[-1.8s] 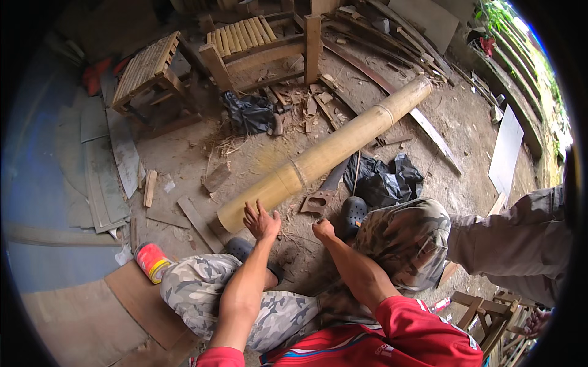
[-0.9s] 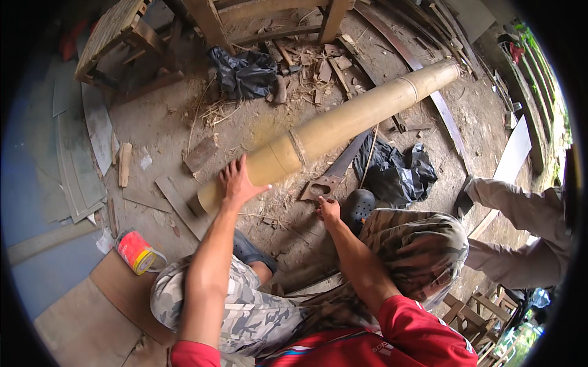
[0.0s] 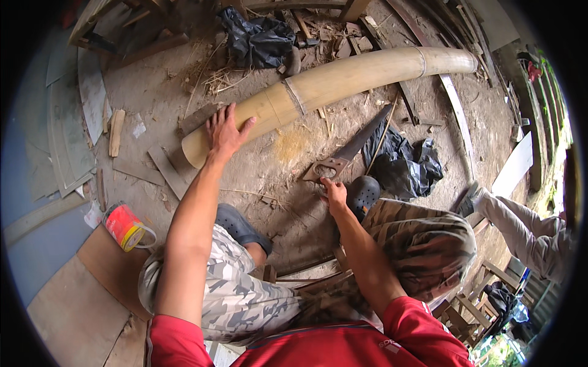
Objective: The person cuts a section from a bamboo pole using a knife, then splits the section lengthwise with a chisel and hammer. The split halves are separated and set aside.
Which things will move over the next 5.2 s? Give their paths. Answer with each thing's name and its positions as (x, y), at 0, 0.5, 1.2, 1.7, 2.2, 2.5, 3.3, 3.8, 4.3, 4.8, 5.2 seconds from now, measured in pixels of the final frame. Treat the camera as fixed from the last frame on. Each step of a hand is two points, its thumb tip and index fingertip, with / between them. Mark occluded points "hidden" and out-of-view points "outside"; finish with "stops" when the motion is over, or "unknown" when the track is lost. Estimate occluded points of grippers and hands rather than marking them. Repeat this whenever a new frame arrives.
thick bamboo pole: (329, 83) (346, 109) (349, 121) (348, 120) (349, 118) (349, 117) (340, 107) (334, 96) (334, 95) (335, 101) (336, 100)
wooden-handled hand saw: (344, 154) (366, 160) (408, 230) (365, 276) (358, 266) (334, 231) (346, 264) (324, 230) (319, 216) (307, 196) (310, 194)
left hand: (252, 121)/(229, 103) (277, 163)/(260, 130) (274, 176)/(255, 138) (270, 175)/(252, 138) (270, 172)/(251, 136) (271, 175)/(253, 136) (259, 165)/(247, 121) (256, 154)/(244, 116) (253, 153)/(244, 116) (253, 155)/(247, 121) (256, 160)/(247, 121)
right hand: (321, 178)/(327, 184) (359, 168)/(360, 167) (415, 261)/(425, 242) (356, 283)/(366, 259) (345, 263)/(352, 237) (322, 233)/(329, 210) (335, 275)/(346, 244) (328, 243)/(333, 209) (324, 231)/(329, 200) (315, 213)/(321, 180) (319, 225)/(324, 194)

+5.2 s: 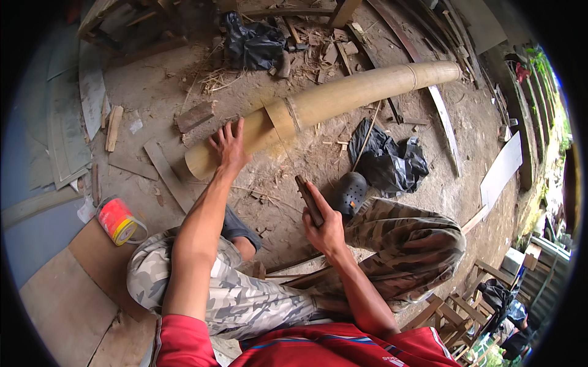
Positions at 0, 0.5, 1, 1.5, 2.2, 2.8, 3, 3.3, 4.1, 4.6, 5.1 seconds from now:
wooden-handled hand saw: (296, 172) (308, 200) (313, 202) (311, 176) (296, 169) (290, 162) (295, 167) (309, 197) (299, 179) (302, 179) (288, 147)
left hand: (248, 156)/(241, 119) (248, 155)/(243, 119) (248, 152)/(241, 115) (250, 149)/(238, 111) (267, 150)/(251, 110) (266, 152)/(248, 111) (266, 152)/(249, 111) (261, 146)/(246, 108) (260, 146)/(247, 109) (264, 151)/(249, 113) (263, 146)/(246, 106)
right hand: (306, 211)/(311, 181) (320, 248)/(326, 213) (324, 247)/(328, 216) (322, 217)/(329, 187) (304, 203)/(310, 173) (304, 203)/(307, 169) (307, 213)/(312, 178) (318, 247)/(328, 206) (305, 215)/(307, 178) (310, 225)/(314, 185) (305, 189)/(304, 155)

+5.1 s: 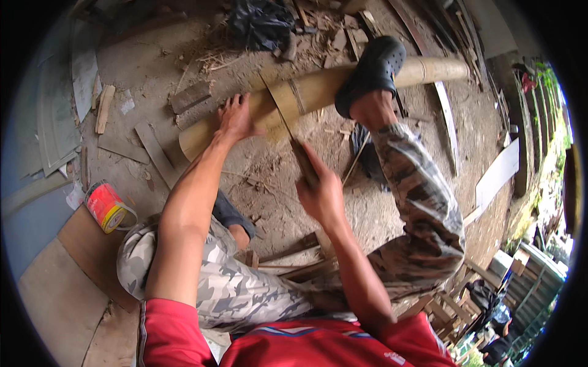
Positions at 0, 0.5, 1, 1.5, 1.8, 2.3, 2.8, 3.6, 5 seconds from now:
wooden-handled hand saw: (291, 136) (282, 116) (283, 120) (284, 117) (282, 117) (308, 178) (304, 168) (283, 113) (279, 108)
right hand: (308, 183)/(309, 146) (292, 152)/(295, 123) (298, 162)/(302, 129) (295, 166)/(299, 133) (293, 161)/(299, 129) (320, 227)/(325, 184) (309, 216)/(317, 174) (294, 153)/(300, 123) (291, 153)/(296, 121)

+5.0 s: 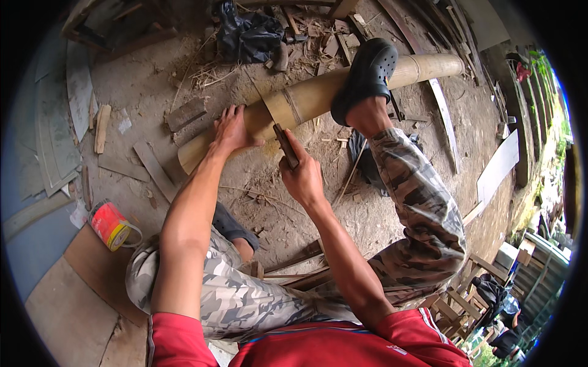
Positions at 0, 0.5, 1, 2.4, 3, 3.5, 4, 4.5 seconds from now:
wooden-handled hand saw: (274, 122) (308, 188) (304, 184) (314, 189) (283, 128) (317, 189) (279, 121) (288, 142)
right hand: (288, 165)/(291, 134) (324, 226)/(325, 190) (317, 226)/(321, 187) (329, 223)/(327, 186) (295, 166)/(299, 137) (334, 234)/(336, 199) (294, 159)/(296, 131) (303, 182)/(307, 151)

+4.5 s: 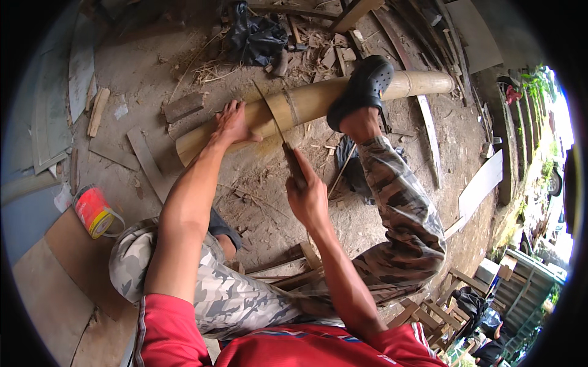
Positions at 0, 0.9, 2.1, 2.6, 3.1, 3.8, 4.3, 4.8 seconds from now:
thick bamboo pole: (319, 99) (322, 98) (327, 103) (327, 100) (310, 104) (308, 105) stops
wooden-handled hand saw: (284, 141) (283, 129) (289, 146) (286, 142) (267, 145) (266, 157) (284, 194) (280, 187)
left hand: (259, 140)/(242, 99) (259, 142)/(245, 100) (263, 147)/(250, 108) (263, 147)/(251, 100) (248, 149)/(237, 107) (238, 151)/(225, 109) stops
right hand: (294, 181)/(301, 152) (292, 168)/(296, 140) (300, 187)/(303, 155) (296, 181)/(301, 153) (281, 183)/(285, 156) (272, 194)/(276, 167) (297, 237)/(298, 201) (292, 219)/(291, 183)

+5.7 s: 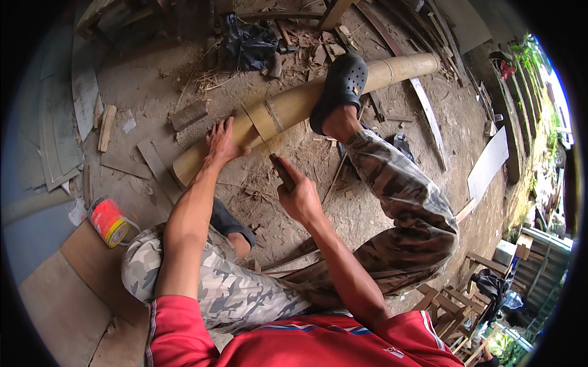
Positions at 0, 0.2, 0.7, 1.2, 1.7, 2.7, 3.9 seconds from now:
wooden-handled hand saw: (270, 151) (272, 155) (268, 152) (275, 158) (293, 176) (273, 154) (278, 160)
right hand: (286, 186)/(285, 158) (286, 195)/(285, 163) (280, 191)/(280, 161) (291, 201)/(291, 170) (315, 219)/(313, 184) (289, 192)/(289, 159) (297, 197)/(293, 166)

